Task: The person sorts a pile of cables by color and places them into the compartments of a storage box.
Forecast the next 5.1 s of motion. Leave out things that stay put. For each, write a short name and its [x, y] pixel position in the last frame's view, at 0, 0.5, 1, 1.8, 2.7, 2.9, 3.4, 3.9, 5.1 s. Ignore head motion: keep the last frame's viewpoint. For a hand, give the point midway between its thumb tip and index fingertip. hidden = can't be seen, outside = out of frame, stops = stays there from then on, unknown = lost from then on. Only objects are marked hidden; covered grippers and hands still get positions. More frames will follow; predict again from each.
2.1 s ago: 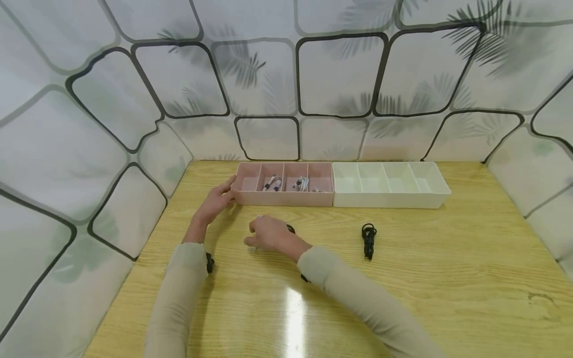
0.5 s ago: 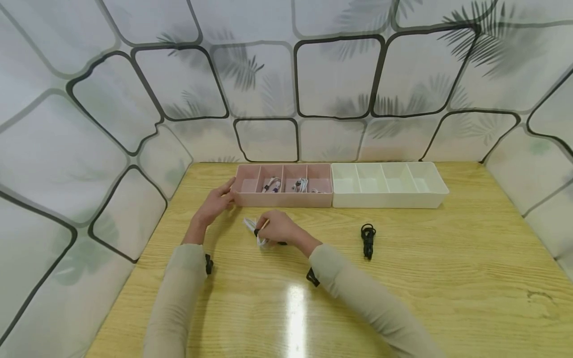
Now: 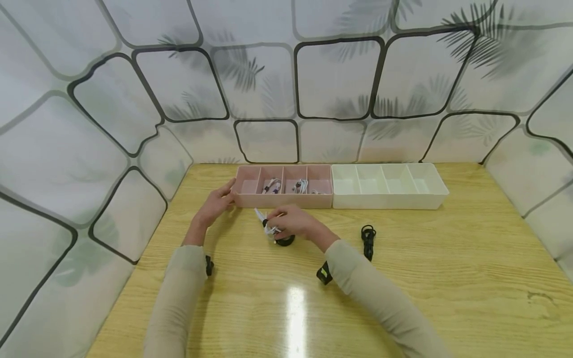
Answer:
white bundled cable: [266, 223] [266, 210] [265, 194] [257, 178] [250, 186] stops
right hand: [266, 222] [270, 209] [269, 195] [261, 176] [255, 176] [256, 177] [259, 176] [261, 178] [279, 198]

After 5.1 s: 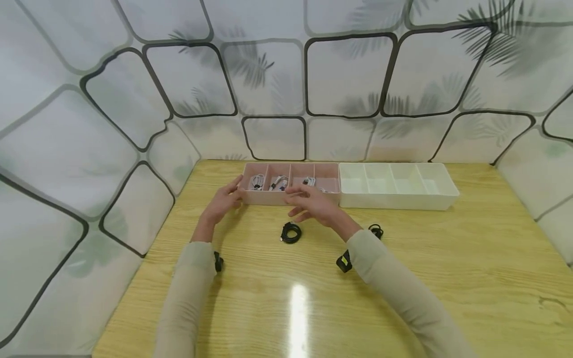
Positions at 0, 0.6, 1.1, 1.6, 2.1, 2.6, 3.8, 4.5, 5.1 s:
black coiled cable: [291, 233] [291, 233] [291, 233] [291, 233] [291, 233] [291, 232] [299, 226] [313, 216] [325, 204]
right hand: [286, 196] [304, 204] [312, 216] [296, 220] [293, 222] [293, 225] [300, 223] [314, 212] [328, 200]

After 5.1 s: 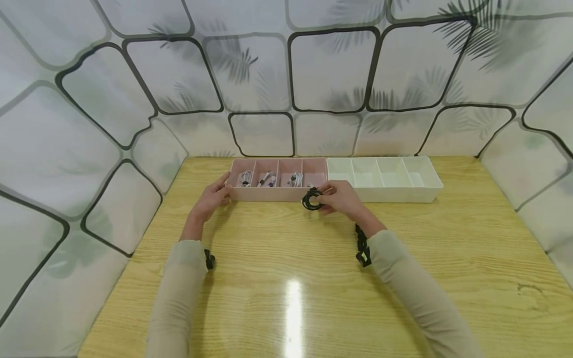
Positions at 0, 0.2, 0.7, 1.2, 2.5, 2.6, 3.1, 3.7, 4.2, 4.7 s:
black coiled cable: [312, 200] [319, 194] [342, 176] [350, 171] [337, 184] stops
right hand: [316, 195] [323, 189] [347, 172] [353, 168] [354, 166] [353, 166] [354, 163] [357, 166] [363, 173] [366, 191]

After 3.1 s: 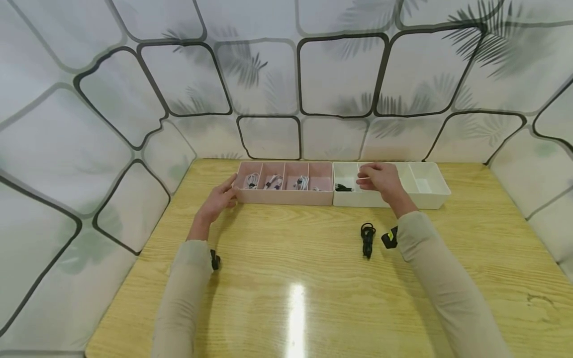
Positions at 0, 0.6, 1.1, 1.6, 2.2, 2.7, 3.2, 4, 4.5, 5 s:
right hand: [361, 167] [364, 170] [370, 177] [373, 196] [376, 216] [371, 224] [366, 227] [359, 231] [362, 232] [366, 226]

